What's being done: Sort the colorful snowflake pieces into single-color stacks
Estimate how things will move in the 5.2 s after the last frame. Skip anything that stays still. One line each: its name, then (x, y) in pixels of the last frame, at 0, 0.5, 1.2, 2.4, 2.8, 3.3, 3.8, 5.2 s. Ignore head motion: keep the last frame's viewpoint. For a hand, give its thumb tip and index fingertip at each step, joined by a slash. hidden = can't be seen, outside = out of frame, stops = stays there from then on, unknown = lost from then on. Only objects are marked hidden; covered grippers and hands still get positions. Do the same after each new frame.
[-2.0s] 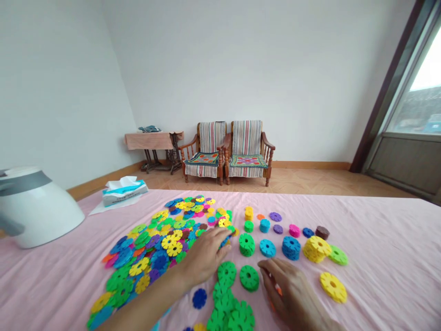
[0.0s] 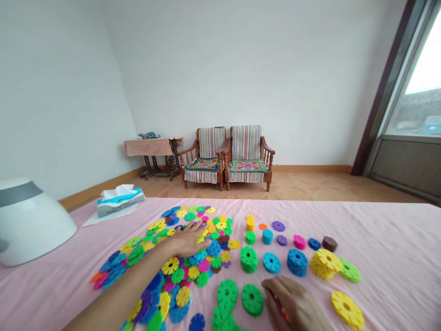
green snowflake piece: hidden (192, 214) (198, 207) hidden (199, 208) outside outside outside
left hand: (211, 242)/(209, 225) (194, 214)/(193, 209) (201, 208)/(199, 205) unknown
right hand: (266, 292)/(264, 299) (268, 289)/(263, 293) (267, 288)/(263, 295) (268, 291)/(264, 297) (271, 291)/(264, 290) (282, 282)/(273, 276) (278, 286)/(270, 282) (274, 291)/(266, 284)

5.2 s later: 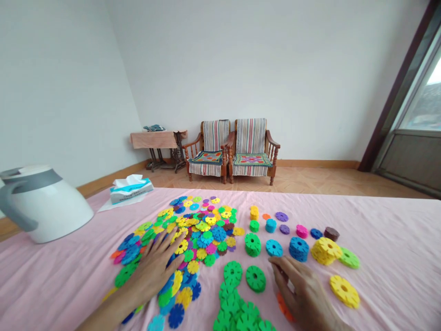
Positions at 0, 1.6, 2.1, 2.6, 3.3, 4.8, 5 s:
green snowflake piece: hidden hidden hidden hidden (164, 247) (189, 250) (217, 315)
left hand: (182, 254)/(184, 232) (179, 237)/(176, 222) (167, 219)/(167, 214) (169, 213)/(169, 208) (166, 243)/(158, 246) (188, 251)/(184, 245) (209, 321)/(214, 305)
right hand: (276, 271)/(268, 265) (273, 281)/(267, 270) unknown

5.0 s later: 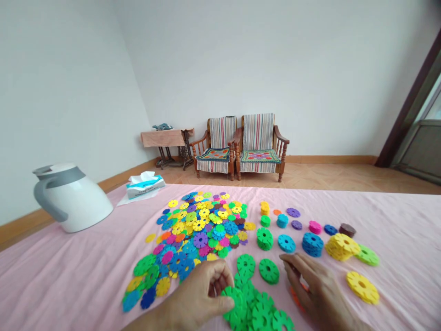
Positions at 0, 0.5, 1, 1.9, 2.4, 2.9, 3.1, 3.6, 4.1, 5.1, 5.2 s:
green snowflake piece: (233, 302) (236, 313) stops
green snowflake piece: (144, 267) (144, 267) (144, 267) (142, 269) (160, 249) (163, 243) (165, 243) (170, 233) (241, 309) (243, 305) (243, 305)
left hand: (226, 306)/(230, 292) (190, 234)/(193, 235) (172, 226)/(177, 219) (143, 272)/(141, 268) (162, 251)/(157, 250) (172, 249)/(176, 241) (175, 247)/(181, 236) (182, 229)/(186, 231) outside/(259, 314) (184, 294)/(188, 251) (191, 281)/(195, 244)
right hand: (287, 269)/(280, 261) (286, 269)/(279, 263) (284, 269)/(278, 263) (283, 270)/(276, 266) (284, 271)/(277, 267) (283, 269)/(279, 272) (282, 269)/(280, 272) (286, 268)/(278, 262) stops

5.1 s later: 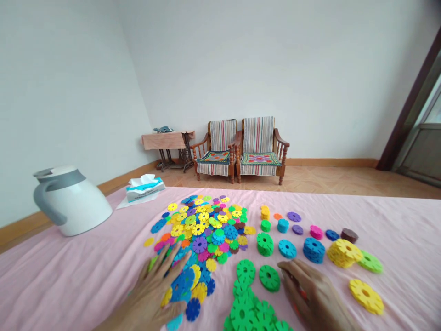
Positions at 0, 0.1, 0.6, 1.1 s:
left hand: (182, 302)/(187, 256) (190, 288)/(194, 249) (196, 229)/(195, 213) (196, 263)/(195, 258)

